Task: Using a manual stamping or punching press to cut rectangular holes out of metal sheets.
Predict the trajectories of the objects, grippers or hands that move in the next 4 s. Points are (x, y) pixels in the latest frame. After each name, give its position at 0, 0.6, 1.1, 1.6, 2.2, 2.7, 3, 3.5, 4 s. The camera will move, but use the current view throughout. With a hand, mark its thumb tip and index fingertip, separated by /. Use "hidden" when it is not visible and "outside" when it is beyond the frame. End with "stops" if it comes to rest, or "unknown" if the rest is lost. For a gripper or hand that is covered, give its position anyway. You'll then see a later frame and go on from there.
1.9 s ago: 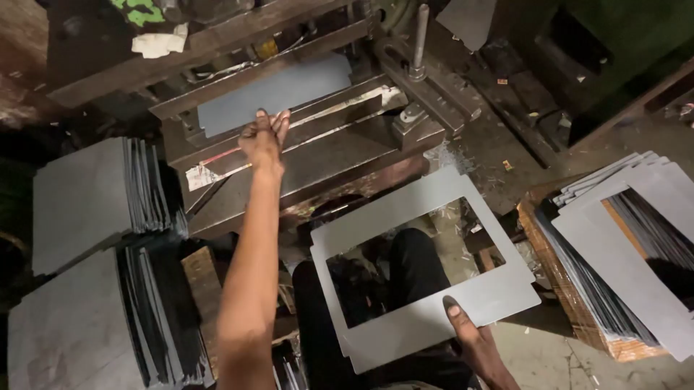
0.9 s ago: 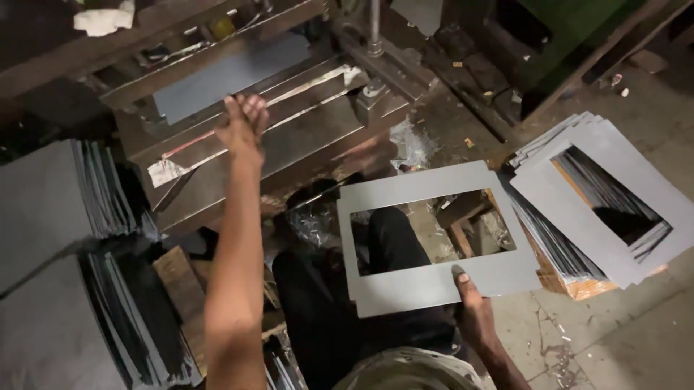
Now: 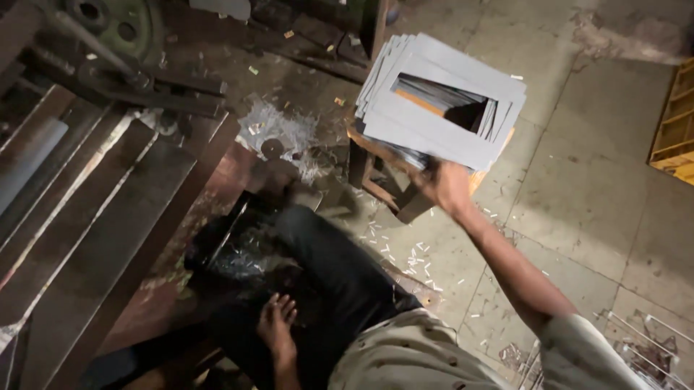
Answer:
grey metal sheet: (27, 163) (27, 163) (27, 163) (27, 163) (27, 163) outside (74, 210) (296, 206) (303, 236)
grey metal sheet: hidden hidden outside outside outside outside outside (18, 235) outside
left hand: (273, 302)/(276, 294) (277, 313)/(276, 305) outside outside outside unknown
right hand: (409, 177)/(422, 162) (387, 144)/(405, 96) (308, 230)/(304, 210) (264, 291)/(255, 272) (175, 272)/(172, 259) outside (133, 218)/(137, 230) (351, 235)/(346, 251) (344, 253)/(346, 242)

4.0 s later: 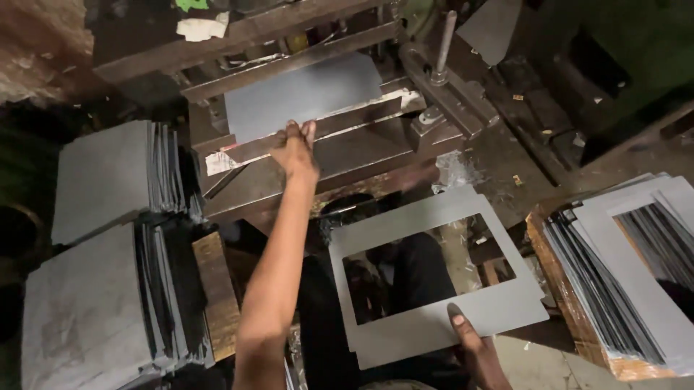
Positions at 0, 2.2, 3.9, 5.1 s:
grey metal sheet: (432, 270) hidden (625, 244) (625, 244)
grey metal sheet: (301, 94) hidden (308, 80) (439, 267)
grey metal sheet: hidden outside (242, 331) (306, 121)
left hand: (291, 118)/(290, 123) outside/(186, 363) outside (293, 162)/(293, 184)

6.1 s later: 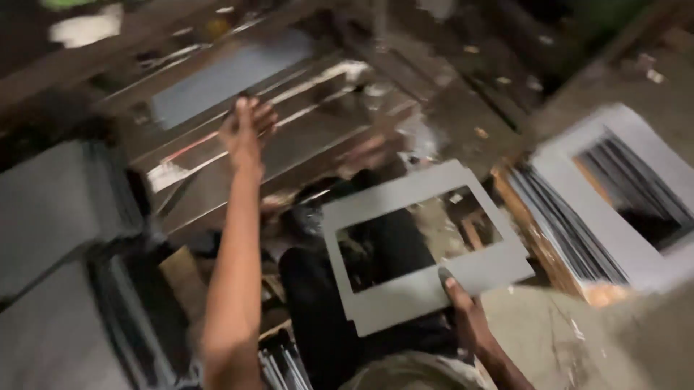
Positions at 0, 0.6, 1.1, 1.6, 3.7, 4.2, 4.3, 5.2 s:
grey metal sheet: (421, 238) (666, 189) (602, 186) stops
grey metal sheet: (230, 78) (230, 78) (230, 78) hidden (229, 85) (411, 188) (420, 195) (378, 238)
grey metal sheet: hidden hidden hidden outside hidden (217, 161) (221, 123) (205, 71)
left hand: (242, 98)/(254, 102) (354, 248)/(358, 245) (349, 277)/(352, 269) outside/(166, 382) unknown
right hand: (447, 274)/(437, 280) (608, 234)/(573, 243) (556, 209)/(614, 177) unknown

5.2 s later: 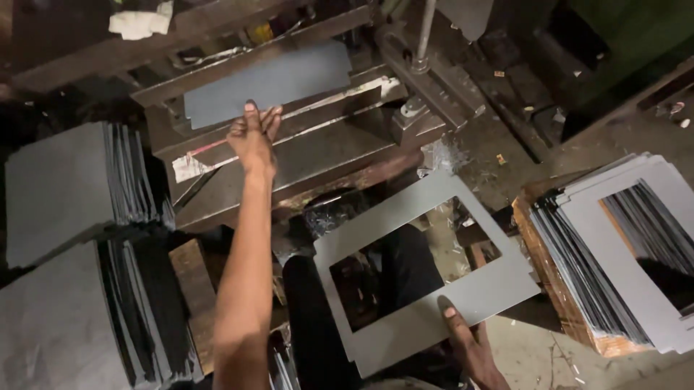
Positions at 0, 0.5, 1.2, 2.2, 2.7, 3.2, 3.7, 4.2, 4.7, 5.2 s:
grey metal sheet: (418, 265) (414, 277) (464, 269) (610, 234) (615, 227) stops
grey metal sheet: (267, 83) (270, 92) (275, 62) stops
left hand: (247, 103)/(255, 116) (259, 104)/(263, 114) (328, 172)/(319, 169) unknown
right hand: (451, 308)/(457, 301) (449, 320)/(448, 312) (508, 331)/(493, 323) (534, 257)/(595, 233) (547, 281)/(599, 246) (548, 277)/(590, 250) (482, 261)/(512, 234) (370, 304)/(369, 287) (376, 302)/(375, 287) (374, 298)/(372, 285)

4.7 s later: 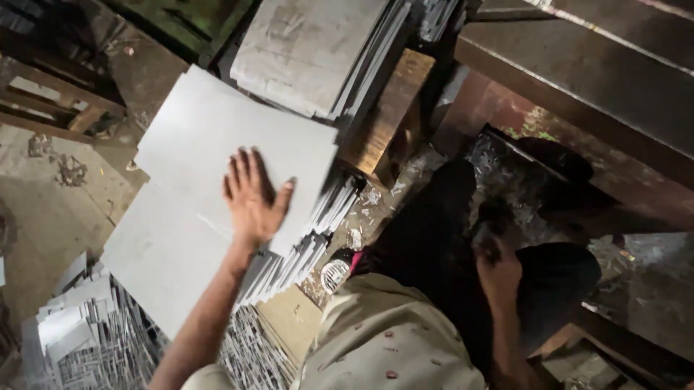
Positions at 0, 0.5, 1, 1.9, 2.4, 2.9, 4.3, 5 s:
grey metal sheet: outside outside outside (627, 77) (688, 280) (598, 270) outside outside
grey metal sheet: (255, 173) (286, 166) (272, 146) (401, 126) outside outside outside outside
left hand: (293, 180)/(246, 145) (269, 233)/(261, 181) (259, 204)/(255, 186) (372, 153)/(367, 146) outside/(545, 4) outside (497, 213)/(500, 211) (362, 210)/(363, 196)
right hand: (477, 245)/(488, 234) (481, 241)/(491, 230) (639, 65)/(621, 73) (604, 162)/(581, 150) (629, 343)/(588, 325) (563, 327)/(556, 315) outside/(684, 388) outside/(627, 24)

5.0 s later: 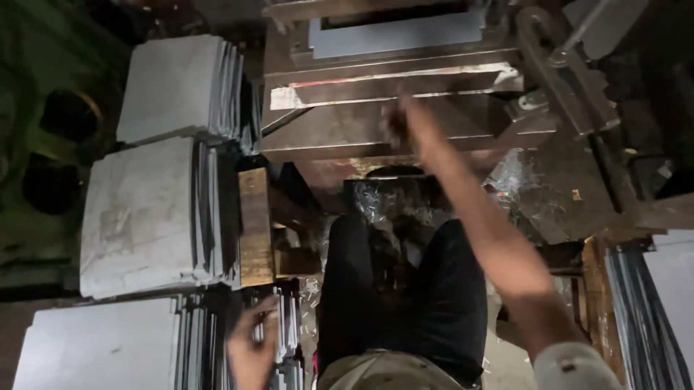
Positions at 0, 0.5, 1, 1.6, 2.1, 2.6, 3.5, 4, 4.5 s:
grey metal sheet: (396, 28) (431, 43) (472, 130) (497, 234) (495, 244) (513, 265) (492, 265) (604, 288) outside
grey metal sheet: (98, 349) (98, 349) (165, 302) (206, 317) (160, 241) (374, 92) (423, 19) (445, 43) (445, 43)
left hand: (273, 317)/(269, 303) (214, 354)/(211, 342) (205, 312)/(157, 287) outside/(194, 334) (161, 321)/(156, 317) (335, 134)/(334, 126) (396, 40)/(408, 52) (414, 211)/(421, 211) (402, 263)/(399, 259)
right hand: (405, 89)/(388, 116) (433, 82)/(432, 87) (537, 194)/(522, 181) (495, 278)/(482, 284) (485, 299)/(477, 318) (496, 309)/(500, 304) (490, 316)/(479, 330) (594, 341)/(552, 339) (684, 340)/(633, 341)

